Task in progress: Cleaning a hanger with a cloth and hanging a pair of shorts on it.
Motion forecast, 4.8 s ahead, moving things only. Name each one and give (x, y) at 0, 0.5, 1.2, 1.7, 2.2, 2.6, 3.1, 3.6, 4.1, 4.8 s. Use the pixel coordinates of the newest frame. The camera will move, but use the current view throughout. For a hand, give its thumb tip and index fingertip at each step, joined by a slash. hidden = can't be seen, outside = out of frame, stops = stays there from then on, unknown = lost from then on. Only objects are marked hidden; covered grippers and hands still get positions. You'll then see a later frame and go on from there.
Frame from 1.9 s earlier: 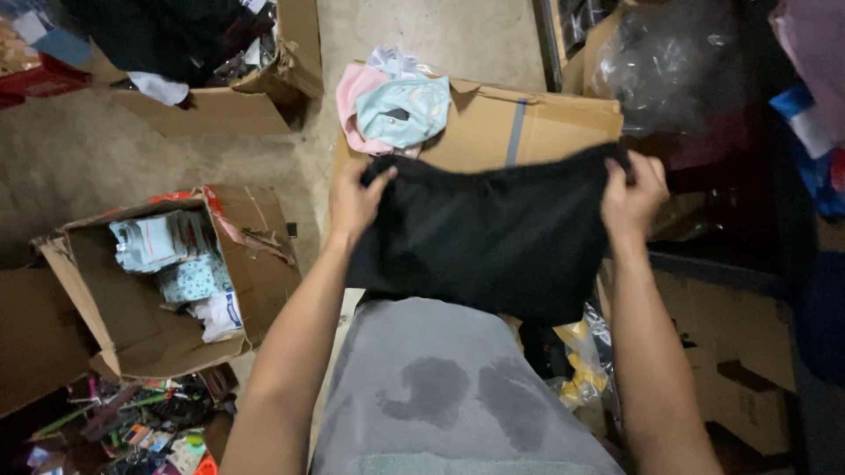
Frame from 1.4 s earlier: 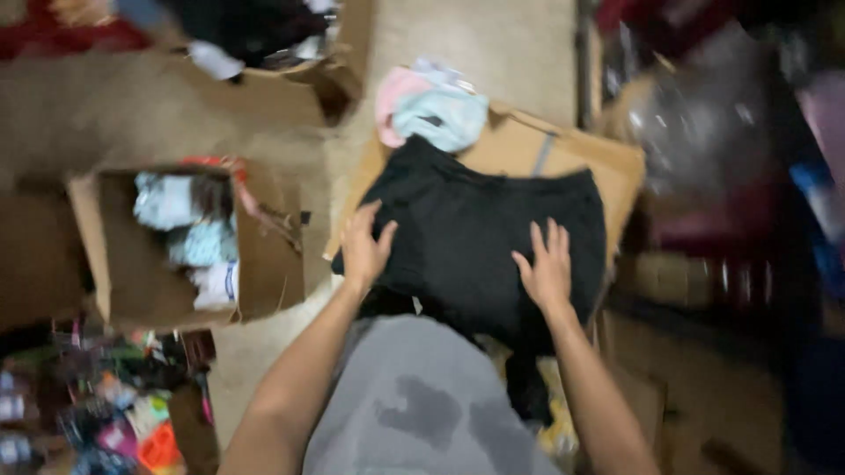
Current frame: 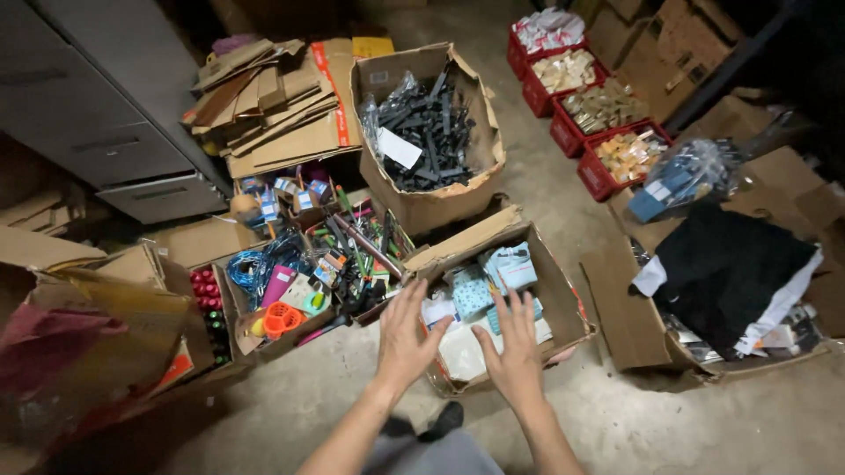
black clip hanger: hidden hidden hidden hidden (427, 96) (468, 90) (333, 138) (174, 215) (38, 299) outside
left hand: (448, 320)/(423, 281) (423, 229)/(412, 208) (405, 200)/(406, 185) (406, 204)/(409, 188) (410, 210)/(414, 196) (411, 199)/(406, 185) (333, 165)/(343, 160) (147, 265)/(175, 236) outside/(17, 318) outside
right hand: (475, 329)/(499, 293) (459, 244)/(467, 222) (431, 173)/(435, 169) (418, 113)/(427, 95) (418, 116)/(418, 115) (494, 122)/(494, 122) (381, 192)/(383, 182) (212, 186)/(204, 133) (106, 246)/(110, 248) (25, 330)/(41, 320)

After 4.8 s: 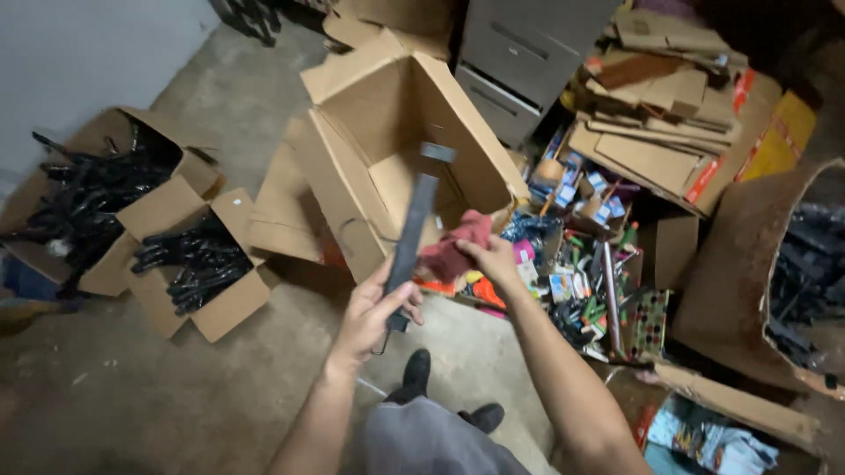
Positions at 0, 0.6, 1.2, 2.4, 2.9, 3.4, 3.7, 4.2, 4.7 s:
black clip hanger: (412, 237) (644, 332) outside outside outside outside outside (825, 464) (835, 456)
red cloth: (452, 251) (733, 333) outside outside outside outside outside outside outside
left hand: (408, 289)/(411, 251) (602, 375)/(627, 329) outside outside outside outside/(828, 464) (803, 464)/(817, 450) outside/(793, 461) (779, 432)/(799, 446)
right hand: (462, 242)/(465, 234) (712, 364)/(742, 332) outside outside outside outside outside outside outside

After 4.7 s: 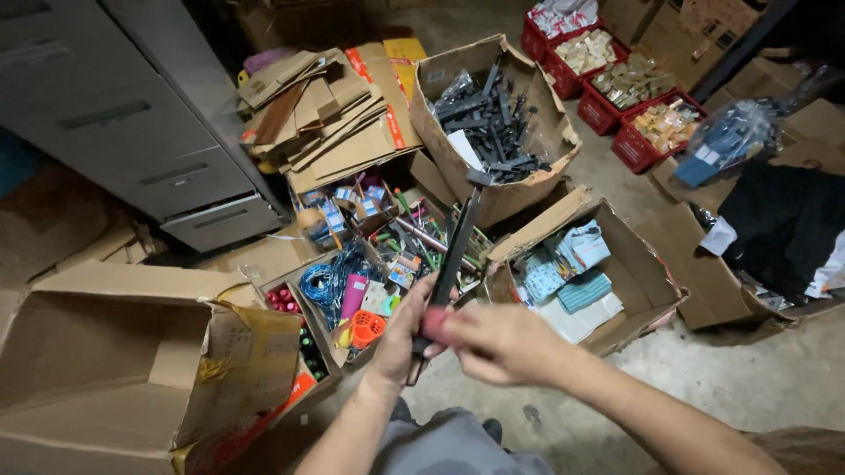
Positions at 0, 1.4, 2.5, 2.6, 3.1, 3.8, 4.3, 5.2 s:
black clip hanger: (450, 268) (451, 244) (413, 217) (406, 212) (407, 208) (377, 213) (382, 211) (496, 256)
red cloth: (440, 325) (450, 271) (454, 320) (464, 303) (464, 316) (460, 289) (453, 299) (518, 271)
left hand: (406, 293)/(444, 278) (432, 263)/(454, 258) (402, 236)/(423, 234) (396, 236)/(418, 232) (425, 241)/(406, 211) (418, 241)/(443, 264) (421, 247)/(441, 269) (498, 322)/(492, 316)
right hand: (468, 345)/(450, 322) (458, 300)/(461, 291) (448, 331)/(447, 316) (463, 330)/(458, 314) (445, 327)/(447, 310) (462, 307)/(461, 292) (467, 315)/(465, 300) (493, 257)/(489, 238)

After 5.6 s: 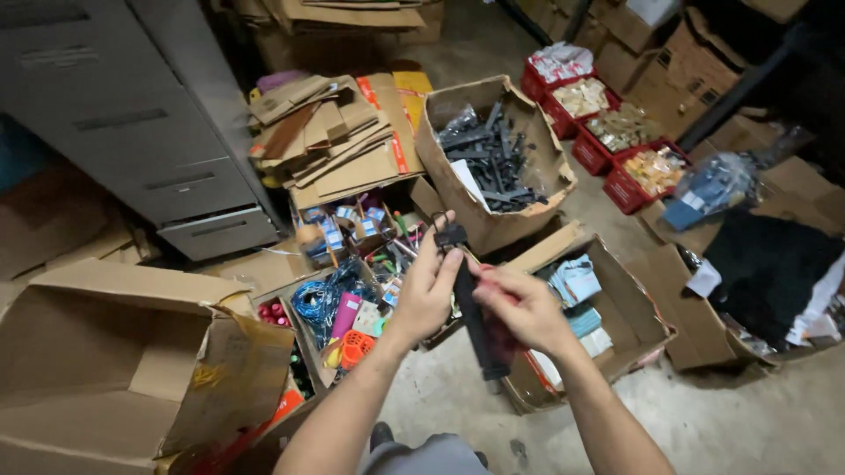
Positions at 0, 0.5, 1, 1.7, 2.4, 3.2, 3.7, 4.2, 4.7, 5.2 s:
black clip hanger: (471, 306) (451, 327) (431, 335) (434, 323) (440, 333) (441, 330) (401, 258) (450, 269) (438, 286) (453, 320)
red cloth: (496, 317) (498, 255) (491, 264) (489, 292) (494, 258) (465, 260) (450, 387) (478, 261) (499, 256) (464, 307)
left hand: (459, 255)/(454, 216) (469, 265)/(468, 230) (455, 267)/(456, 232) (414, 243)/(460, 246) (430, 248)/(455, 255) (428, 239)/(456, 250) (331, 204)/(392, 167) (448, 243)/(466, 245) (419, 254)/(448, 252) (421, 286)/(474, 269)
right hand: (481, 296)/(478, 296) (504, 277)/(503, 262) (498, 286)/(494, 271) (504, 276)/(498, 266) (498, 274)/(496, 263) (484, 272)/(481, 262) (449, 357)/(436, 333) (484, 290)/(478, 270) (512, 263)/(502, 247) (489, 312)/(475, 298)

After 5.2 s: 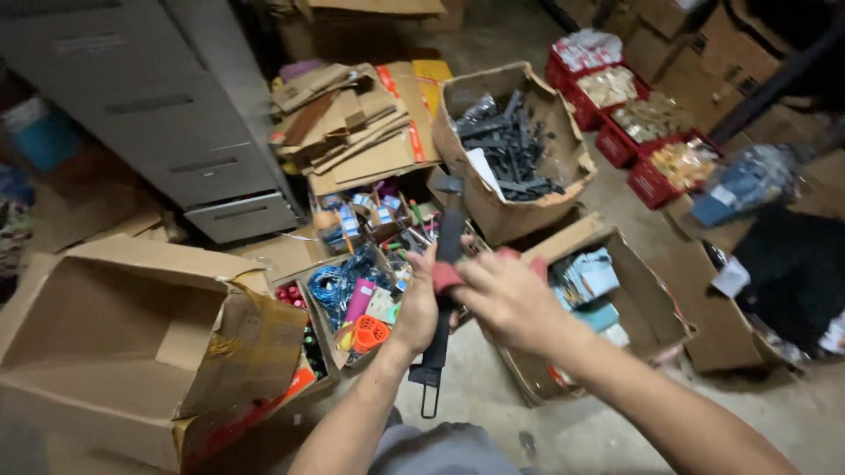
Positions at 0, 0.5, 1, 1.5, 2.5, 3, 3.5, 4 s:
black clip hanger: (442, 290) (427, 259) (255, 334) (84, 459) (424, 330) (661, 468) outside outside
red cloth: (452, 276) (474, 289) (503, 315) (173, 320) (225, 276) hidden hidden hidden
left hand: (409, 253)/(467, 242) (406, 227)/(438, 212) (257, 308)/(266, 305) (78, 439)/(85, 429) (449, 322)/(441, 351) (639, 409)/(654, 405) (829, 446)/(834, 455) outside
right hand: (477, 282)/(463, 267) (482, 325)/(463, 306) (500, 327)/(495, 312) (214, 278)/(203, 266) (464, 328)/(469, 302) outside outside outside

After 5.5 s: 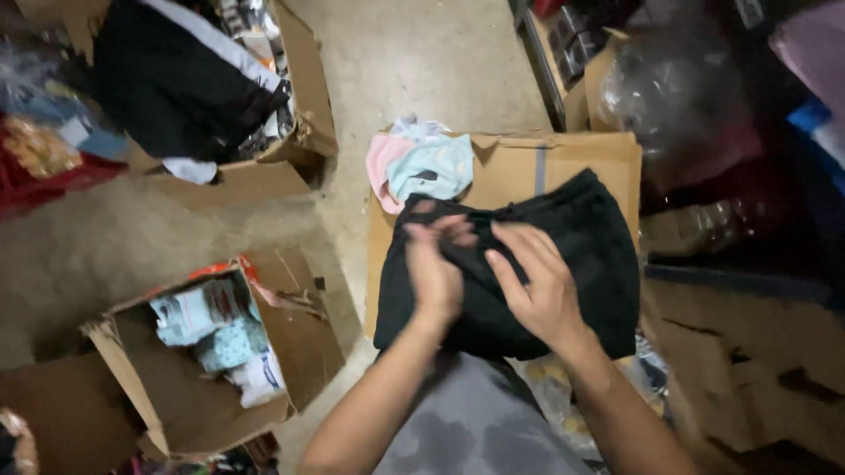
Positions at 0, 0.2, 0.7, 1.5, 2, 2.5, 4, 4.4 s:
black shorts: (508, 280) (511, 280) (517, 279) (508, 278) (499, 290) (488, 288) stops
black clip hanger: (478, 227) (456, 225) (454, 189) (424, 207) (499, 196) (499, 202) (487, 190) (496, 191)
left hand: (408, 225)/(433, 205) (456, 227)/(463, 207) (422, 215)/(412, 196) (417, 217)/(406, 209) (439, 206)/(432, 188) (575, 211)/(574, 200) (575, 182)/(573, 180) (576, 182)/(574, 178)
right hand: (489, 253)/(499, 226) (457, 220)/(453, 210) (451, 187)/(451, 188) (427, 211)/(428, 203) (557, 186)/(569, 171) (586, 204)/(590, 197) (580, 219)/(579, 211) (583, 214)/(584, 204)

